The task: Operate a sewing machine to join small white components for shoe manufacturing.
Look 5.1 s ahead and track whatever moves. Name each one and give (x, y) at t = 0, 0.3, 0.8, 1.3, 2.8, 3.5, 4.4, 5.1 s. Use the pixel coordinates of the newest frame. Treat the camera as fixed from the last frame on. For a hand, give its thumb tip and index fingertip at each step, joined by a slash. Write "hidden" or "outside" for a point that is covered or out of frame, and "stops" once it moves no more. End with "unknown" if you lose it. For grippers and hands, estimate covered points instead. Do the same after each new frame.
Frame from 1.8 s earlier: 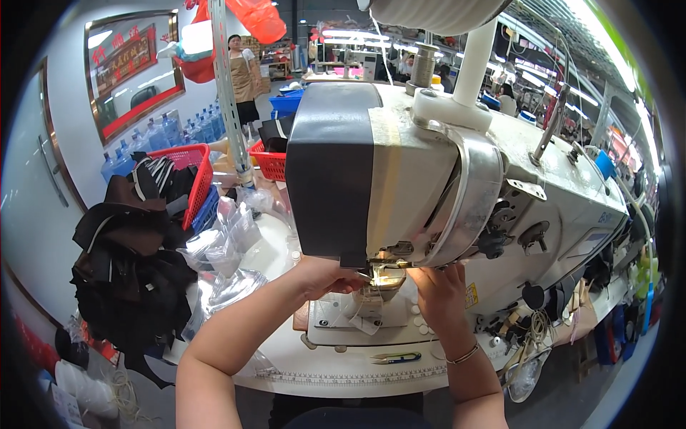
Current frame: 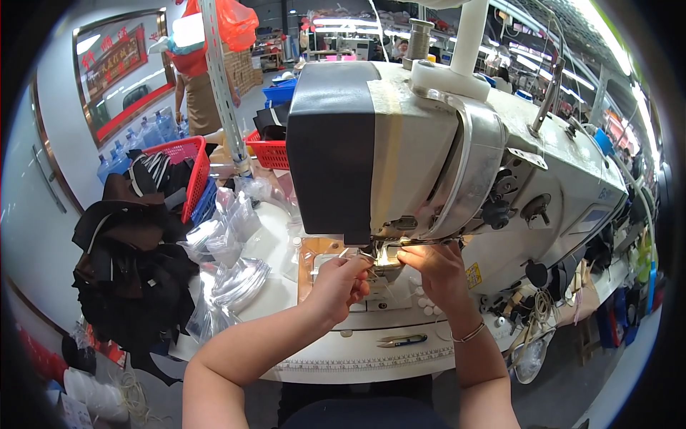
left hand: (367, 258)/(362, 267) (346, 277)/(357, 255) (344, 270)/(359, 264) (352, 280)/(363, 264) (366, 260)/(365, 267) (367, 265)/(358, 272) (362, 257)/(364, 255) (361, 255)/(363, 249)
right hand: (419, 264)/(404, 256) (422, 243)/(414, 238) (407, 281)/(398, 270) (412, 259)/(399, 255) (401, 292)/(397, 285) (426, 258)/(413, 251) (401, 284)/(394, 272) (412, 261)/(395, 257)

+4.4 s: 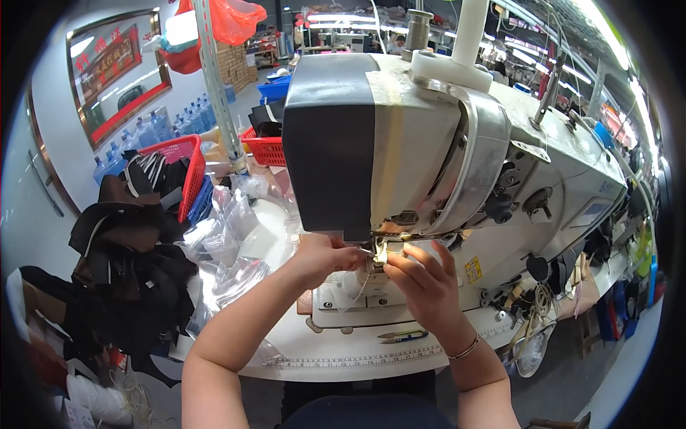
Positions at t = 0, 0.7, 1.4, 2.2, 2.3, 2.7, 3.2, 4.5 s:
thread snips with yellow and blue grip: (403, 336) (403, 336) (403, 336) (403, 336) (403, 336) (400, 338) (389, 360) (349, 334)
small round white component: hidden hidden hidden (334, 236) (309, 239) (278, 299) (303, 334) (324, 341)
left hand: (361, 253)/(362, 252) (360, 251)/(361, 245) (361, 254)/(359, 253) (327, 226)/(324, 225) (301, 239)/(300, 235) (272, 306)/(272, 292) (298, 346)/(307, 346) (319, 349)/(325, 355)
right hand: (400, 280)/(393, 268) (411, 256)/(394, 252) (404, 275)/(399, 259) (432, 247)/(429, 240) (433, 277)/(435, 267) (409, 339)/(405, 333) (376, 366)/(384, 336) (348, 345)/(350, 328)

